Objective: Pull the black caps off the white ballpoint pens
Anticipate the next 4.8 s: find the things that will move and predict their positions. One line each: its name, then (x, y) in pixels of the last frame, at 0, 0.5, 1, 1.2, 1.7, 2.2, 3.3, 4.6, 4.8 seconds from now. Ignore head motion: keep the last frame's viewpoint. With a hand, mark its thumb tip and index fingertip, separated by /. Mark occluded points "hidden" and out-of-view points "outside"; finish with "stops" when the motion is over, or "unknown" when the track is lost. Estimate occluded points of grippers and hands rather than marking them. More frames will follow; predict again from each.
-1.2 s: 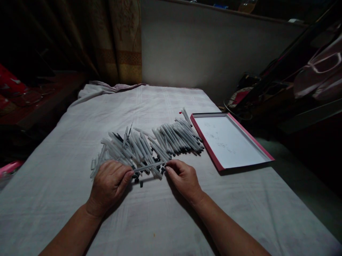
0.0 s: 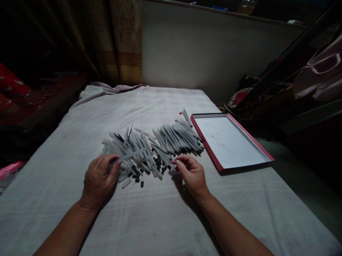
white pen barrel: (128, 155) (143, 162) (152, 172) (152, 173) (169, 157) hidden hidden hidden hidden
left hand: (119, 161)/(119, 158) (129, 169)/(132, 164) (139, 178)/(140, 172) (139, 179)/(138, 174) (122, 171)/(121, 181) (129, 166)/(130, 158) (128, 166)/(131, 159) (138, 178)/(138, 176) (138, 177)/(138, 177)
right hand: (175, 160)/(176, 160) (169, 166)/(168, 172) (166, 168)/(171, 181) (167, 167)/(171, 179) (177, 162)/(176, 163) (168, 165)/(164, 160) (174, 158)/(172, 161) (171, 169)/(167, 167) (170, 169)/(166, 166)

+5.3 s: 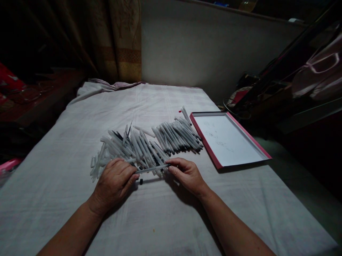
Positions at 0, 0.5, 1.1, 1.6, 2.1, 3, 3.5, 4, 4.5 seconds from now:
white pen barrel: (150, 169) (151, 170) (151, 169) (148, 167) (147, 165) (128, 153) (134, 156) (152, 171) (151, 173)
thin ink refill: hidden hidden hidden hidden hidden (172, 147) (160, 154) hidden hidden
left hand: (137, 175)/(137, 174) (138, 174)/(136, 175) (138, 175)/(136, 175) (134, 172)/(132, 176) (133, 171)/(132, 174) (117, 162)/(116, 159) (122, 165)/(123, 161) (138, 176)/(141, 172) (139, 178)/(133, 180)
right hand: (168, 168)/(165, 164) (168, 168)/(166, 166) (169, 164)/(169, 172) (173, 162)/(170, 160) (170, 164)/(164, 160) (189, 148)/(189, 149) (171, 162)/(168, 162) (166, 165)/(168, 177) (168, 164)/(171, 175)

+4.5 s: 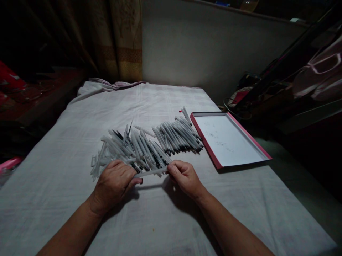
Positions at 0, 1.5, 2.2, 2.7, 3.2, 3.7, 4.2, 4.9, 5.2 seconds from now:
white pen barrel: hidden hidden hidden hidden (144, 161) (152, 165) stops
left hand: (139, 178)/(133, 180) (125, 162)/(129, 156) (124, 163)/(130, 156) (124, 163)/(130, 156) (128, 167)/(130, 158) (135, 173)/(137, 168) stops
right hand: (168, 163)/(170, 175) (175, 151)/(172, 149) (178, 152)/(178, 149) (183, 148)/(182, 148) (165, 157)/(168, 160) (168, 156)/(170, 162) (168, 157)/(170, 161) (167, 162)/(168, 157) (167, 162)/(168, 160)

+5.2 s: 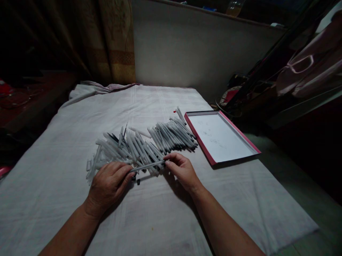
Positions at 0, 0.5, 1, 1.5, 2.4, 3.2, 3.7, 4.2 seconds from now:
white pen barrel: (147, 166) (147, 165) (144, 161) (146, 164) (130, 152) (143, 161) (147, 169) (147, 171)
left hand: (133, 174)/(132, 170) (131, 173)/(132, 172) (128, 171)/(129, 168) (130, 172)/(131, 169) (115, 163)/(116, 161) (126, 169)/(128, 164) (130, 174)/(133, 168) (134, 178)/(134, 172)
right hand: (163, 161)/(164, 160) (167, 160)/(168, 159) (165, 160)/(162, 159) (168, 160)/(162, 157) (178, 148)/(180, 151) (167, 158)/(162, 163) (163, 160)/(163, 177) (162, 162)/(167, 175)

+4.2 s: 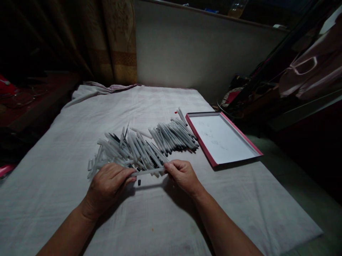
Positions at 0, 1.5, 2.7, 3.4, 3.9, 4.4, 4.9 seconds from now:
heap of white pen barrels: (127, 151) (126, 154) (121, 153) (120, 161) (116, 162) (115, 161) (114, 159)
left hand: (135, 178)/(135, 172) (111, 161)/(114, 155) (115, 163)/(112, 150) (101, 164)/(102, 150) (95, 143)/(95, 140) (84, 149)/(89, 143) (128, 180)/(131, 167)
right hand: (163, 163)/(168, 176) (153, 157)/(152, 153) (128, 166)/(123, 154) (161, 148)/(156, 144) (166, 149)/(164, 143) (169, 149)/(167, 143) (166, 164)/(160, 162)

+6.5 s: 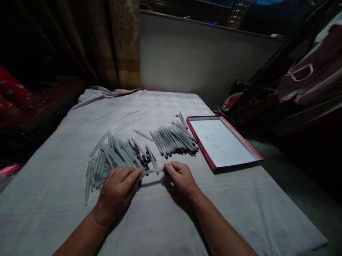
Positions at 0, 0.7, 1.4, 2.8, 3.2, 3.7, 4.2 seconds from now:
white pen barrel: (150, 171) (142, 168) (141, 168) (141, 170) (133, 165) (139, 168) (119, 155)
black pen cap: (164, 169) (156, 164) (156, 163) (156, 164) (159, 161) hidden hidden
left hand: (137, 178)/(143, 170) (132, 174)/(130, 172) (132, 175)/(129, 174) (132, 176)/(130, 177) (127, 174)/(126, 172) (130, 176)/(129, 173) (112, 166)/(113, 160)
right hand: (163, 164)/(164, 175) (155, 162)/(157, 168) (155, 165)/(154, 163) (155, 165)/(156, 163) (158, 159)/(158, 161) (156, 161)/(153, 161) (175, 145)/(176, 149)

